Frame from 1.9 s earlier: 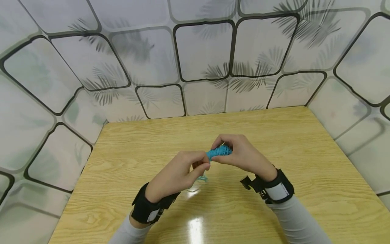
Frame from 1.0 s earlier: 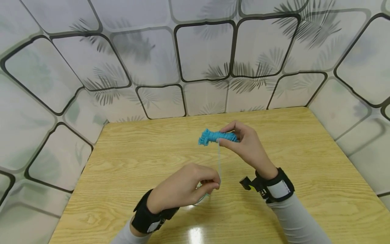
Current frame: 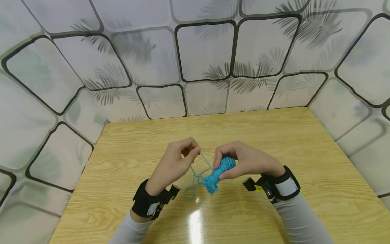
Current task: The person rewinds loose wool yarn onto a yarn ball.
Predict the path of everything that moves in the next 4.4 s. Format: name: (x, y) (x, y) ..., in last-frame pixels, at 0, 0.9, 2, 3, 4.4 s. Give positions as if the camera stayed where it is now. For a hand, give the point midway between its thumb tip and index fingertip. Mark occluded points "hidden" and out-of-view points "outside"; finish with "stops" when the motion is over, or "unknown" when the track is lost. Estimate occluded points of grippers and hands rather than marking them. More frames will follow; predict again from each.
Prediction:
blue wool yarn bundle: (219, 174) (217, 139) (224, 177) (226, 141) (222, 179)
left hand: (202, 153) (221, 172) (210, 162) (219, 177) (206, 160)
right hand: (217, 172) (222, 139) (224, 177) (226, 141) (218, 173)

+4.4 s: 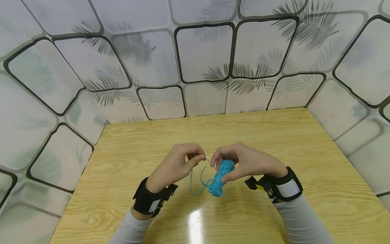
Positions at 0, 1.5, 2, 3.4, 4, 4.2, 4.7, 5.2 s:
blue wool yarn bundle: (221, 178) (215, 169) (214, 174) (214, 143) (217, 178) (215, 167) (214, 139) (212, 142)
left hand: (205, 160) (209, 170) (205, 163) (214, 179) (201, 155) (204, 157) (215, 169) (214, 170)
right hand: (217, 173) (218, 159) (214, 173) (223, 140) (221, 174) (215, 167) (219, 140) (222, 140)

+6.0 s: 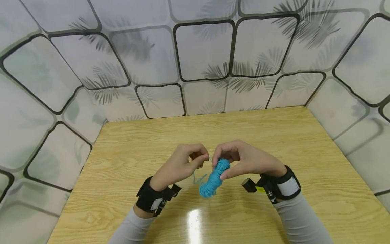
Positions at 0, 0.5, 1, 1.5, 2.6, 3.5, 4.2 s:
blue wool yarn bundle: (215, 178) (216, 156) (212, 143) (210, 143) (217, 153) (211, 144) (213, 165)
left hand: (208, 160) (210, 166) (213, 172) (212, 168) (210, 167) (217, 169) (201, 159)
right hand: (216, 170) (213, 159) (216, 144) (218, 147) (215, 154) (221, 141) (215, 162)

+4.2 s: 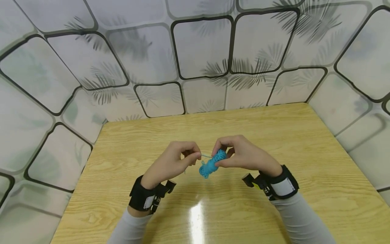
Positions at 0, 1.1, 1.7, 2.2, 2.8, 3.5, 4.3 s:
blue wool yarn bundle: (213, 164) (212, 148) (212, 163) (213, 146) (210, 140) (204, 158) (213, 167)
left hand: (201, 158) (209, 163) (199, 152) (202, 158) (208, 158) (196, 158) (205, 167)
right hand: (215, 161) (222, 142) (216, 158) (217, 145) (222, 141) (213, 157) (218, 165)

